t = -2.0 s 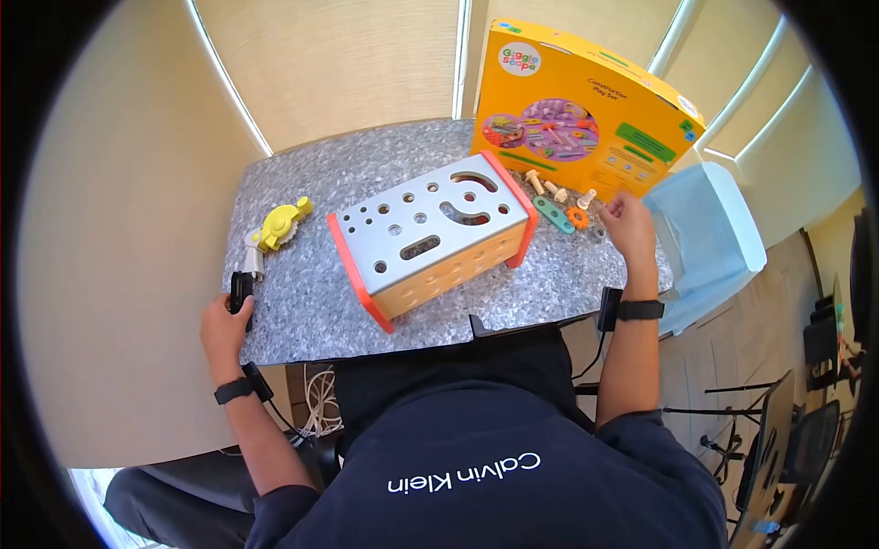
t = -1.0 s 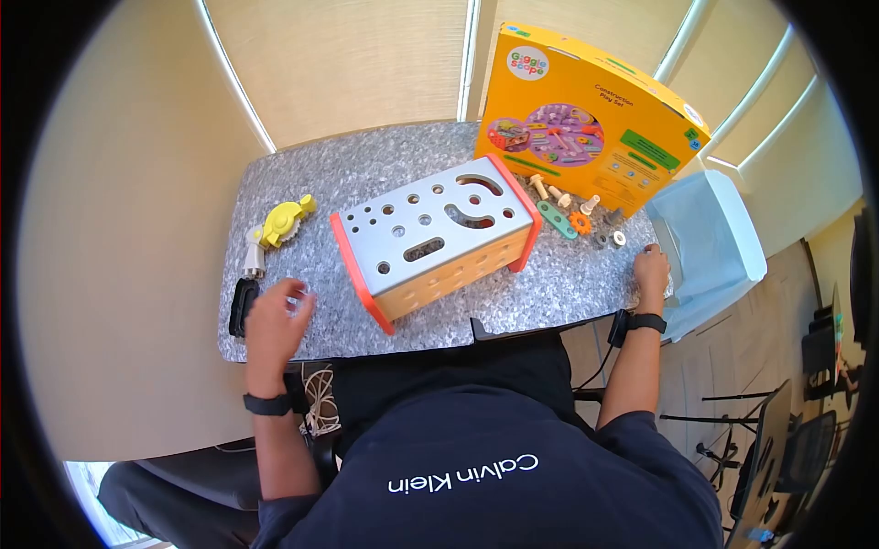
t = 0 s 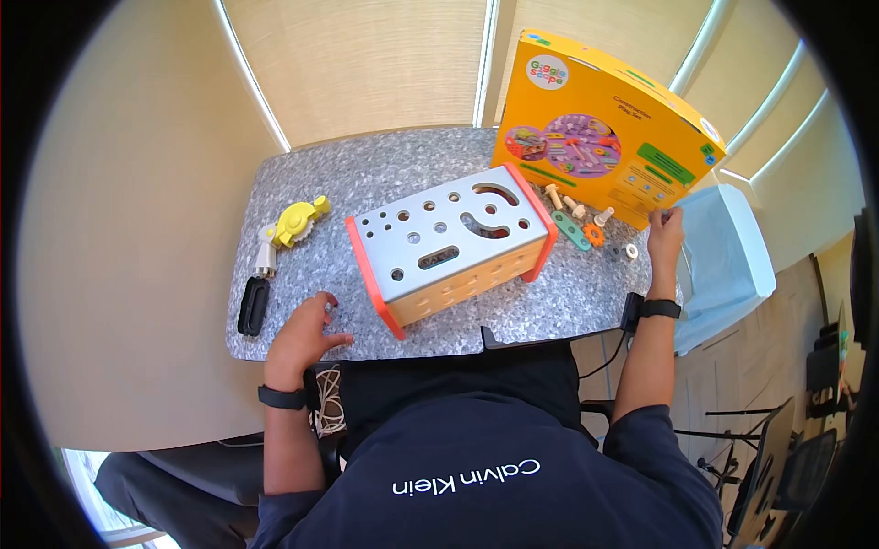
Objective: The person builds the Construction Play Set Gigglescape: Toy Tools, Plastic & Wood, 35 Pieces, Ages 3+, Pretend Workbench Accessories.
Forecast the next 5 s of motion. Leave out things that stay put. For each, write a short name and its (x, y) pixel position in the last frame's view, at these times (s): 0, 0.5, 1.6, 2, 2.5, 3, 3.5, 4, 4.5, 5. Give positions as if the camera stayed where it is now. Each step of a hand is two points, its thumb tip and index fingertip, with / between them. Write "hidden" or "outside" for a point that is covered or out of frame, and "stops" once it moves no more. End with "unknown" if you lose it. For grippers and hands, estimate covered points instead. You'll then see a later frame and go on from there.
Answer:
wooden toy workbench with red ends: (450, 248) (450, 248) (453, 244) (453, 242) (452, 248) (422, 241) (409, 216) (443, 242) (457, 241) (457, 240)
gray toy bolt: (598, 244) (535, 277) (500, 276) (498, 271) (449, 250) (392, 227) (333, 203) (399, 217) hidden hidden
gray toy nut: (614, 253) (614, 253) (614, 253) (611, 252) (608, 251) (613, 252) (600, 237) (492, 250) (459, 234) (430, 220)
left hand: (347, 333)/(332, 304) (445, 283)/(440, 219) (439, 298)/(462, 222) (463, 304)/(463, 215) (502, 271)/(539, 230) (444, 270)/(487, 223) (379, 192)/(336, 141) (376, 191)/(392, 173) (394, 204)/(414, 181) (385, 200)/(413, 183)
right hand: (652, 203)/(658, 208) (517, 282)/(543, 263) (488, 296)/(524, 273) (572, 242)/(591, 257) (606, 258)/(613, 247) (611, 257)/(618, 247) (606, 235)/(604, 221) (506, 250)/(501, 233) (451, 220)/(446, 206) (434, 224)/(433, 202)

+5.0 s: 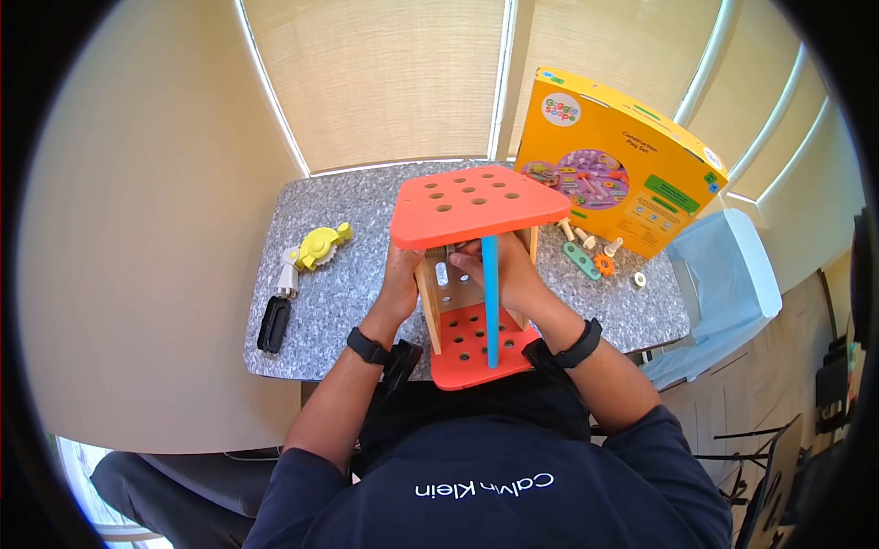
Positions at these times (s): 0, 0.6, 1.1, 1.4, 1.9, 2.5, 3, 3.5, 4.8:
gray toy nut: (452, 251) (452, 252) (453, 253) (466, 303) (453, 311) (458, 278) (448, 246) stops
right hand: (455, 255)/(454, 235) (447, 227)/(452, 254) (447, 259)/(445, 254) (476, 298)/(467, 288) (466, 315)/(454, 303) (460, 282)/(452, 275) (454, 243)/(445, 226) (442, 225)/(439, 241) (444, 221)/(441, 245)

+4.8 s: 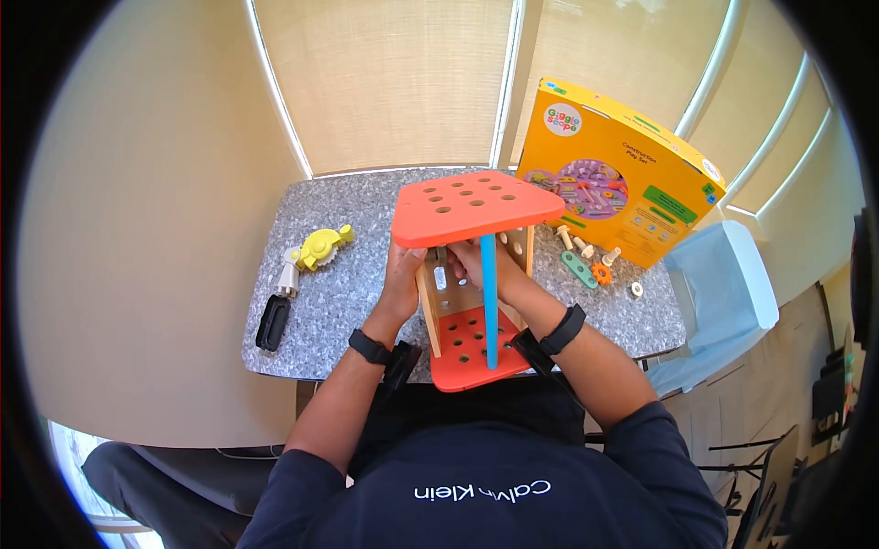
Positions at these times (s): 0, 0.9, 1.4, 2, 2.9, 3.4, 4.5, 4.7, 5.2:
right hand: (445, 226)/(441, 249) (444, 233)/(444, 251) (441, 234)/(441, 249) (436, 241)/(436, 251) (435, 246)/(436, 253) (434, 254)/(433, 250) (434, 258)/(432, 258) (431, 258)/(431, 257) (432, 266)/(434, 268)

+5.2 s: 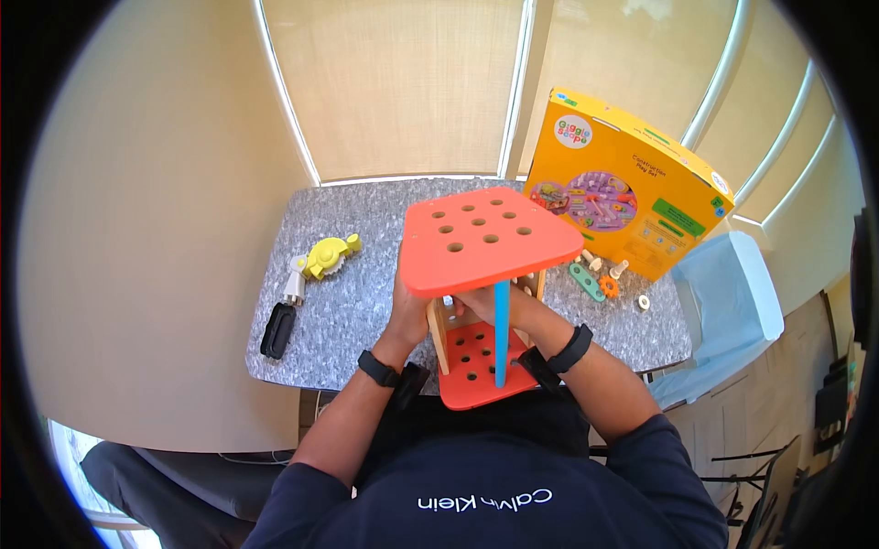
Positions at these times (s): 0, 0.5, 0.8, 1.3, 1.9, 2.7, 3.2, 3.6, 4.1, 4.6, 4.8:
wooden toy workbench with red ends: (485, 288) (468, 257) (437, 247) (443, 264) (475, 272) stops
gray toy bolt: hidden (401, 263) (421, 272) (469, 280) (525, 289) stops
orange toy gear: (608, 287) (608, 287) (608, 287) (608, 287) (608, 287) (608, 287) (608, 287) (608, 287) (608, 287) (614, 276) (602, 249)
cream toy bolt: (618, 269) (618, 269) (618, 269) (618, 269) (618, 269) (618, 269) (618, 272) (636, 251) (631, 270) (629, 267) (633, 254)
left hand: (433, 268)/(442, 244) (455, 280)/(405, 187) (462, 292)/(444, 210) (487, 317)/(490, 244) (433, 327)/(438, 245) (456, 290)/(439, 236) (455, 284)/(436, 237) (456, 285)/(437, 237) (453, 285)/(436, 237) (455, 285)/(436, 237) (449, 286)/(434, 245)
right hand: (441, 280)/(443, 281) (512, 281)/(492, 283) (564, 287)/(568, 279) (514, 304)/(542, 250) (542, 292)/(543, 250) (543, 275)/(547, 252) (619, 262)/(631, 259) (628, 239)/(639, 242) (613, 266)/(629, 259) (607, 279)/(622, 260) (601, 264)/(615, 235)

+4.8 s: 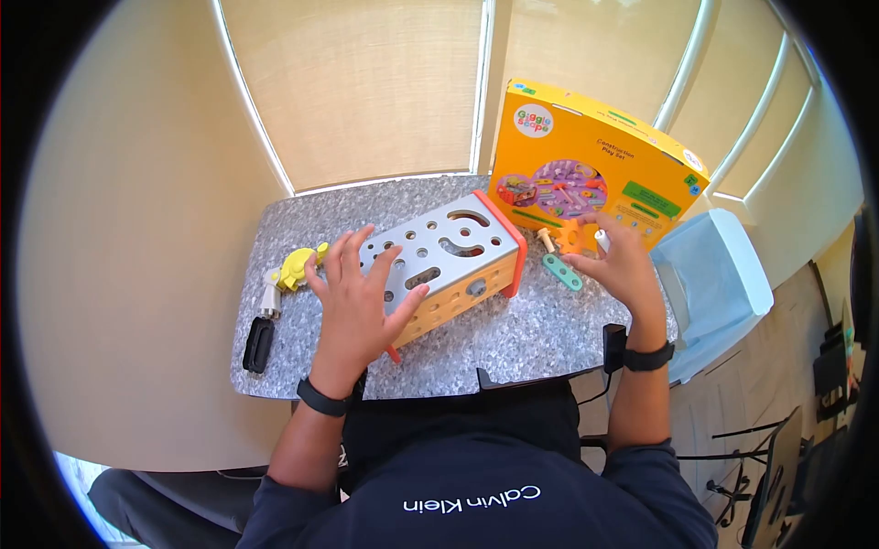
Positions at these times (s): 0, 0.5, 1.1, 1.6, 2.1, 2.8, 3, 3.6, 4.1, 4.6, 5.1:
orange toy gear: (569, 237) (482, 302) (465, 284) (471, 283) (472, 287) (443, 335) (434, 318) (453, 303) stops
cream toy bolt: (602, 240) (513, 312) (529, 282) (487, 301) (469, 294) (445, 328) (441, 323) (460, 303) stops
left hand: (413, 288)/(394, 248) (478, 320)/(476, 297) (460, 296)/(462, 273) (461, 301)/(465, 275) (449, 296)/(458, 273) (408, 257)/(385, 228) (408, 252)/(386, 225) (417, 244)/(394, 218) (384, 260)/(373, 234) (352, 272)/(352, 246) (370, 281)/(356, 251)
right hand: (569, 254)/(582, 222) (497, 326)/(491, 280) (523, 291)/(529, 260) (482, 312)/(500, 292) (472, 301)/(472, 268) (456, 334)/(445, 317) (446, 320)/(442, 296) (481, 306)/(481, 294) (622, 292)/(629, 278) (610, 290)/(619, 287) (581, 252)/(576, 242)

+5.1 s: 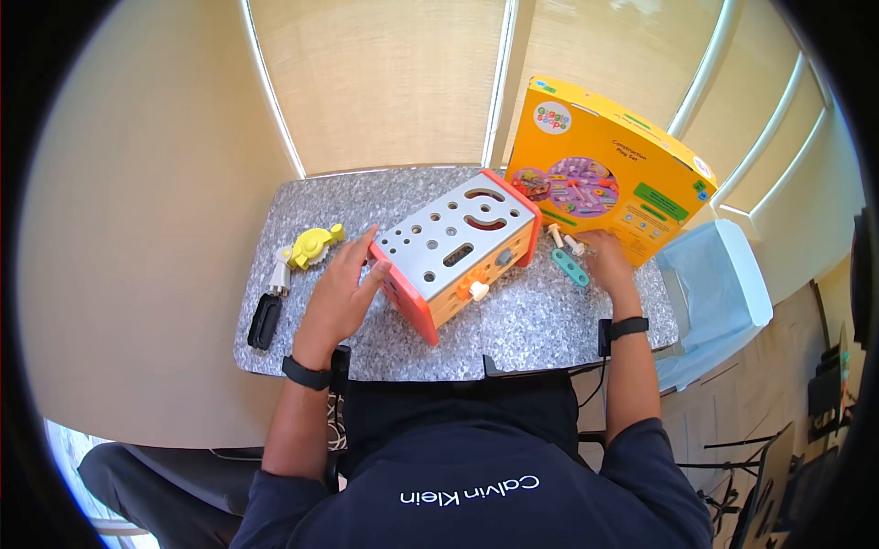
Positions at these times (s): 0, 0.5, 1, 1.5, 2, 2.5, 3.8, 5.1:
cream toy bolt: (574, 244) (573, 210) (476, 218) (363, 233) (343, 270) (353, 281) (361, 275) hidden
left hand: (387, 258)/(374, 230) (346, 230)/(332, 202) (449, 228)/(450, 217) (363, 204)/(379, 216) (336, 260)/(341, 252) (350, 267)/(353, 261) (362, 265)/(344, 252) (413, 285)/(388, 251)
right hand: (589, 249)/(585, 238) (581, 231)/(579, 218) (452, 249)/(444, 229) (465, 263)/(452, 239) (487, 234)/(478, 220) (532, 202)/(538, 186) (507, 218)/(533, 196) (537, 239)/(534, 214)

